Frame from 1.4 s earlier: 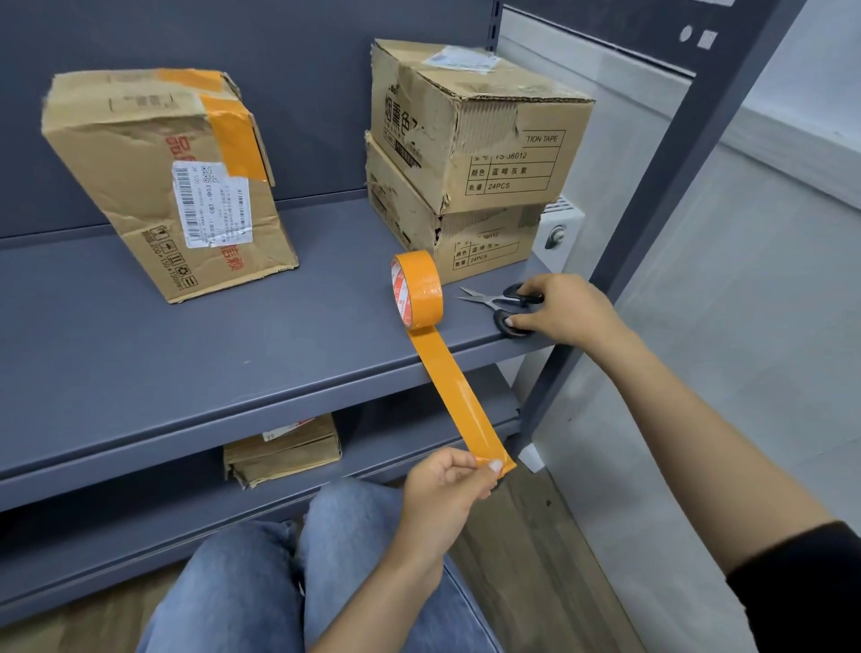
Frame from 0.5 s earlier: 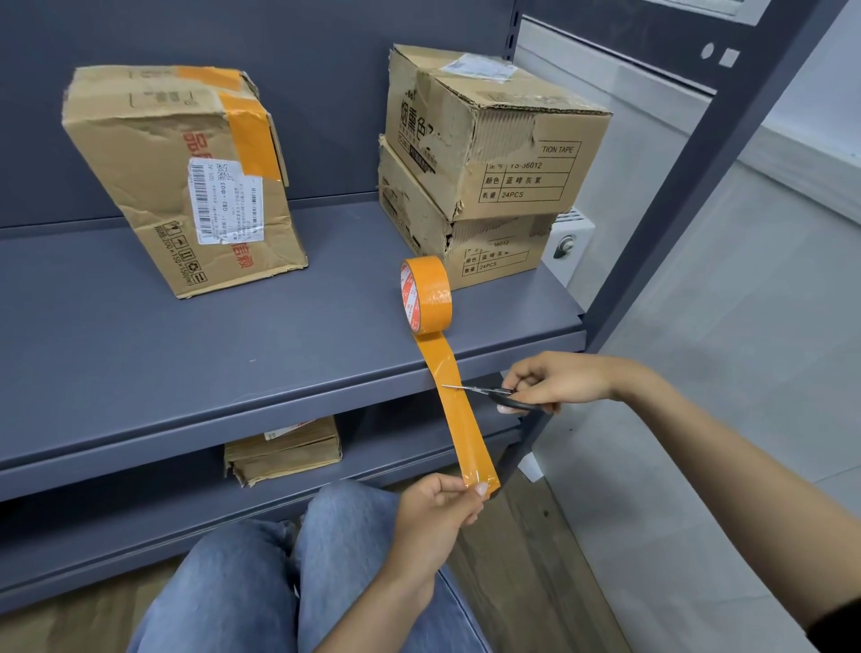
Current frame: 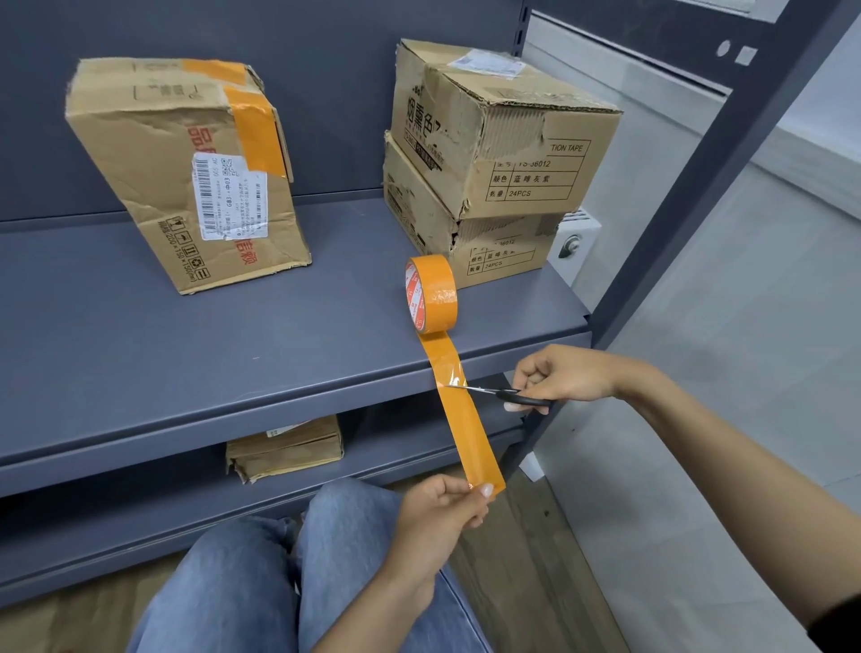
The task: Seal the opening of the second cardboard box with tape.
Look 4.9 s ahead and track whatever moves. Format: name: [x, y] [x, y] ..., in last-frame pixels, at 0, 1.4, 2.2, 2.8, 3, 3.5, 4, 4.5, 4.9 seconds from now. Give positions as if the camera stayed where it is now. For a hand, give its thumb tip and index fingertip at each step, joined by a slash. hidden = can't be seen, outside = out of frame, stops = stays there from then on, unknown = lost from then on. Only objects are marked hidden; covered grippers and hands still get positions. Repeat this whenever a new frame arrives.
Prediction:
black-handled scissors: [498, 393] [519, 306] [504, 311] stops
long orange tape strip: [472, 442] [481, 464] [443, 388] [359, 313] [314, 251] [230, 86] [229, 106] [244, 115] [244, 122]
left hand: [488, 486]/[482, 492] [489, 475]/[477, 470] [447, 405]/[437, 394] [380, 385]/[360, 370] [326, 310]/[319, 308] [238, 126]/[239, 139] [222, 114]/[226, 126] [236, 118]/[239, 126] [240, 132]/[242, 141]
right hand: [501, 405]/[519, 405] [521, 318]/[530, 292] [414, 337]/[412, 389] [347, 249]/[340, 230] [297, 178]/[296, 173] [196, 9]/[200, 9] [206, 64]/[216, 66] [216, 76]/[225, 79] [218, 81]/[229, 83]

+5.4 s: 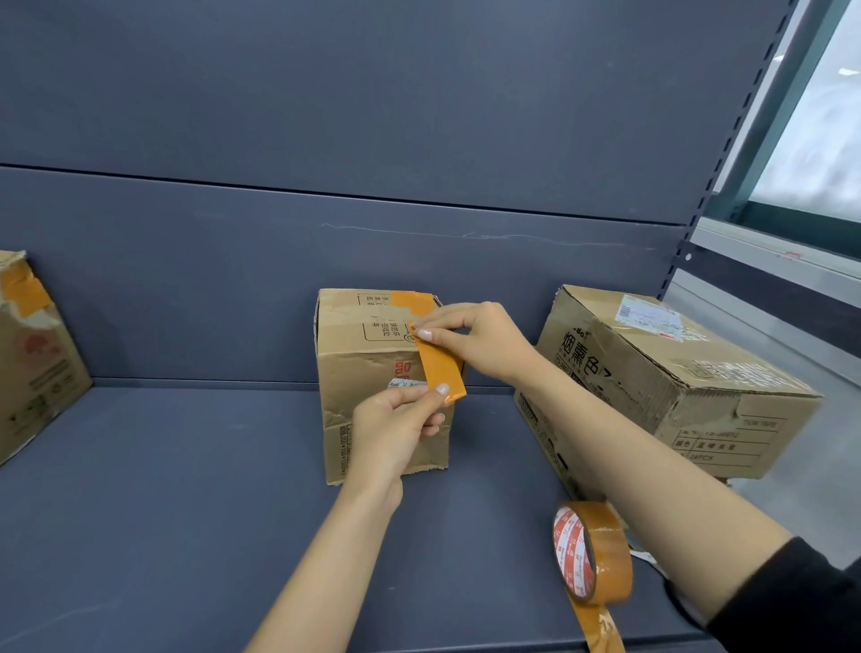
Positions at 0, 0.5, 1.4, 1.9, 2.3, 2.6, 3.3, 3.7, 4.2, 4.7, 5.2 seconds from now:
long orange tape strip: [440, 366] [437, 367] [429, 368] [424, 367] [432, 362] [428, 359] [418, 358] stops
left hand: [445, 385]/[442, 388] [438, 388]/[437, 391] [424, 388]/[416, 390] [411, 401]/[407, 392] [408, 348]/[415, 332] [424, 349]/[418, 335] [411, 382]/[409, 335] [410, 368]/[409, 331] [404, 400]/[408, 334] [413, 379]/[411, 333] [415, 347]/[410, 341]
right hand: [422, 331]/[414, 328] [418, 336]/[410, 325] [418, 360]/[411, 329] [416, 355]/[414, 333] [426, 357]/[420, 321] [435, 347]/[425, 327] [422, 378]/[421, 328] [418, 364]/[417, 326] [410, 402]/[417, 330] [412, 387]/[415, 329] [427, 347]/[425, 344]

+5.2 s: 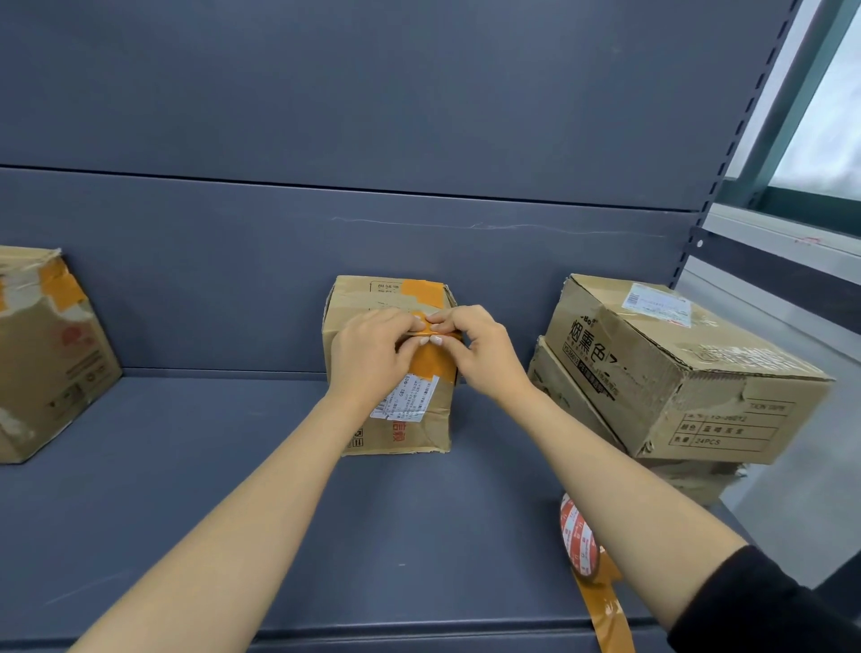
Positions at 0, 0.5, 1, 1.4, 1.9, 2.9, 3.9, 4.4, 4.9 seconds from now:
orange tape roll: [587, 541] [587, 541] [587, 541] [587, 541] [587, 541] [587, 541] [587, 541] [599, 530] [604, 532]
cardboard box with white label and orange tape: [391, 364] [391, 364] [391, 364] [391, 364] [385, 375] [397, 396] stops
long orange tape strip: [426, 350] [425, 350] [432, 330] stops
left hand: [423, 334]/[418, 330] [421, 333]/[421, 326] [418, 325]/[416, 281] [346, 426]/[310, 394] [332, 447]/[328, 432] [352, 406]/[330, 371] [596, 583]/[576, 535] [623, 547]/[608, 553] [621, 537]/[629, 539]
right hand: [434, 335]/[433, 332] [436, 330]/[434, 330] [447, 344]/[452, 311] [427, 422]/[455, 395] [443, 448]/[447, 421] [449, 409]/[465, 379] [692, 638]/outside [626, 632]/outside [627, 630]/outside

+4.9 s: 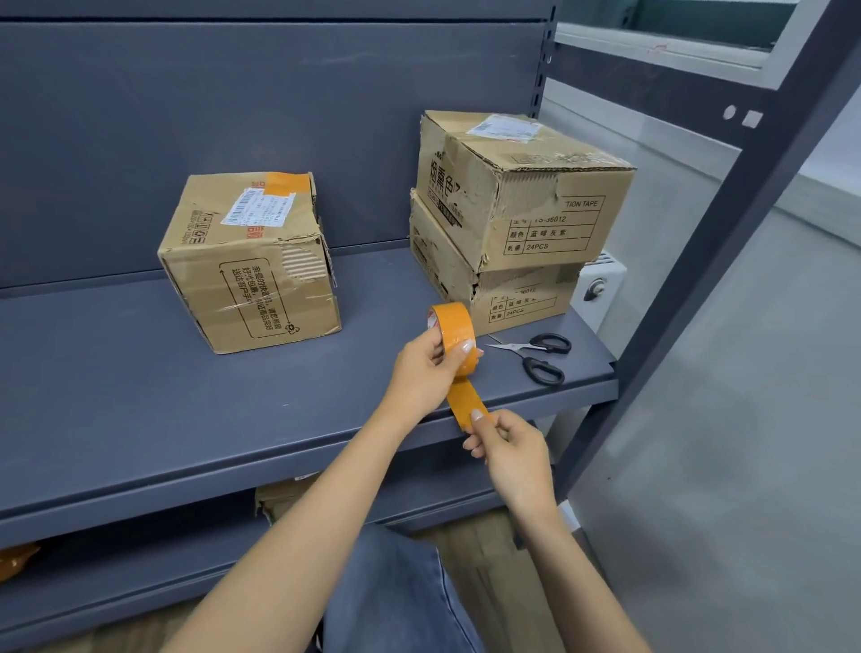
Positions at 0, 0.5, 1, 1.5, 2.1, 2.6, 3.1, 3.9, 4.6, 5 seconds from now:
black-handled scissors: [533, 353] [533, 353] [533, 353] [533, 353] [533, 353] [533, 353] [534, 352] [553, 438] [535, 429] [539, 459]
orange tape roll: [453, 339] [442, 326] [456, 325] stops
short orange tape strip: hidden [534, 440] [507, 457] [508, 466] [504, 470] [500, 465] [499, 468] [502, 466] [492, 464] [493, 494]
left hand: [467, 341]/[473, 339] [456, 326]/[455, 324] [457, 362]/[449, 356] [451, 365]/[443, 340] [506, 484]/[503, 482] [501, 479]/[501, 478] [500, 488]/[502, 480] [506, 478]/[503, 480] [495, 480]/[492, 482] [489, 511]/[486, 510]
right hand: [476, 409]/[469, 436] [544, 453]/[539, 487] [514, 468]/[514, 508] [517, 480]/[511, 514] [517, 515]/[502, 508] [562, 441]/[556, 431] [536, 366]/[545, 334] [549, 454]/[567, 455] [537, 442]/[560, 445] [547, 464]/[549, 473]

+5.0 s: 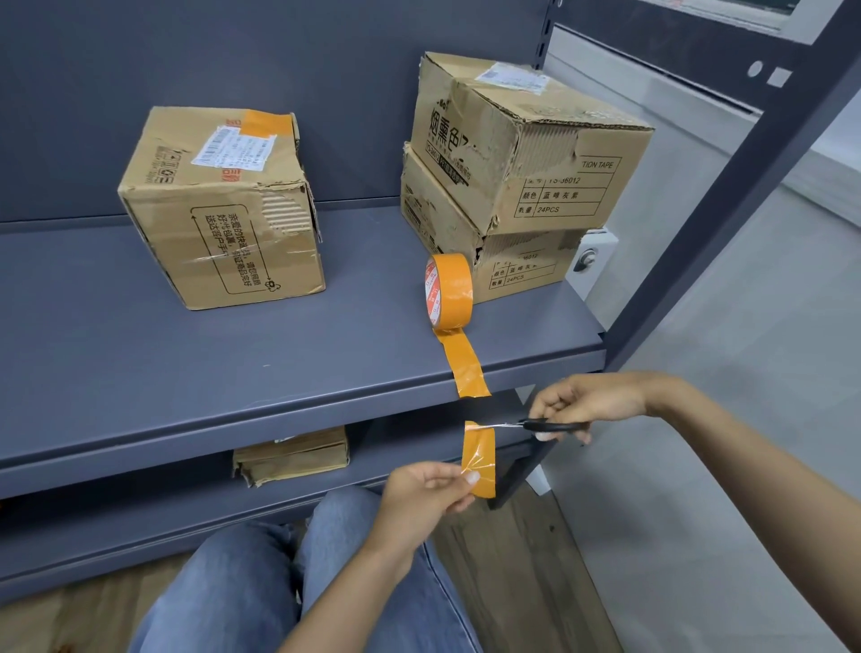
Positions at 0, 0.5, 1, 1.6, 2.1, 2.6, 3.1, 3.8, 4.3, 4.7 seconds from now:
black-handled scissors: [527, 425] [546, 326] [519, 323] [509, 305] stops
short orange tape strip: [479, 459] [460, 440] [407, 362] [336, 278] [296, 201] [288, 189] [291, 197] [295, 212] [291, 208] [288, 192]
left hand: [475, 476]/[471, 474] [457, 450]/[454, 450] [404, 367]/[396, 370] [336, 283]/[332, 284] [295, 217]/[297, 221] [290, 191]/[287, 200] [296, 204]/[293, 209] [294, 220]/[292, 217] [286, 216]/[281, 212] [261, 183]/[260, 166]
right hand: [535, 430]/[535, 439] [539, 336]/[553, 341] [526, 324]/[537, 306] [341, 250]/[334, 237] [286, 161]/[280, 162] [279, 156]/[281, 154] [278, 175]/[277, 164] [286, 197]/[273, 180] [288, 198]/[278, 174] [288, 223]/[276, 169]

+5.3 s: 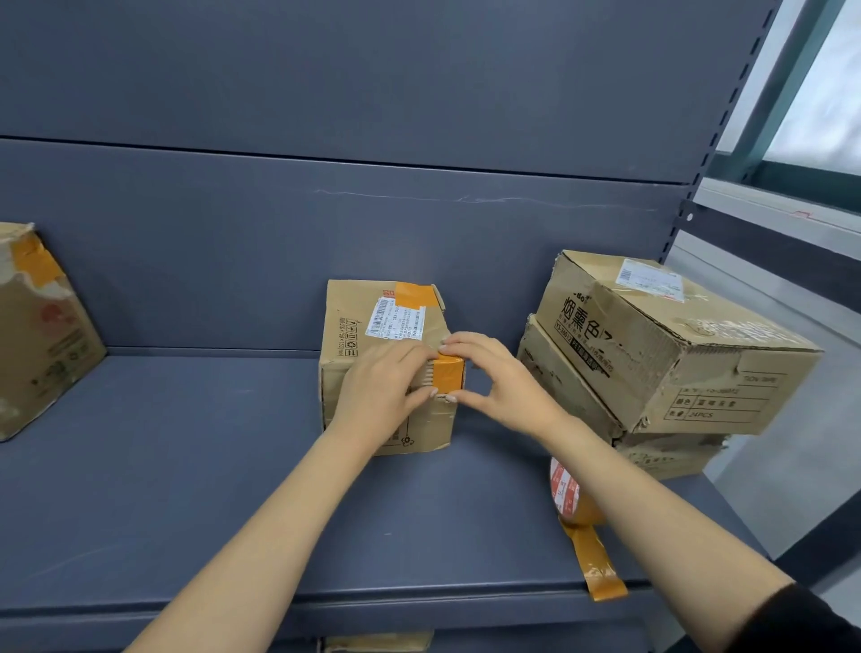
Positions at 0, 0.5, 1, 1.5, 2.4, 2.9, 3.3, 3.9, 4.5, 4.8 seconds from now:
orange tape roll: [574, 490] [574, 490] [574, 490] [574, 490] [574, 490] [574, 490] [574, 490] [586, 484] [583, 480] [581, 472]
left hand: [433, 395]/[431, 360] [435, 386]/[433, 357] [440, 367]/[438, 361] [437, 363]/[436, 359] [436, 367]/[435, 361] [439, 350]/[438, 344] [524, 393]/[520, 363] [604, 502]/[579, 491] [596, 492]/[576, 503] [589, 466]/[563, 489]
right hand: [446, 394]/[438, 345] [446, 388]/[440, 353] [443, 363]/[444, 361] [445, 361]/[440, 357] [447, 366]/[443, 362] [541, 368]/[530, 350] [654, 549]/[655, 598] [606, 575]/[605, 623] [617, 603]/[608, 622] [625, 608]/[626, 641]

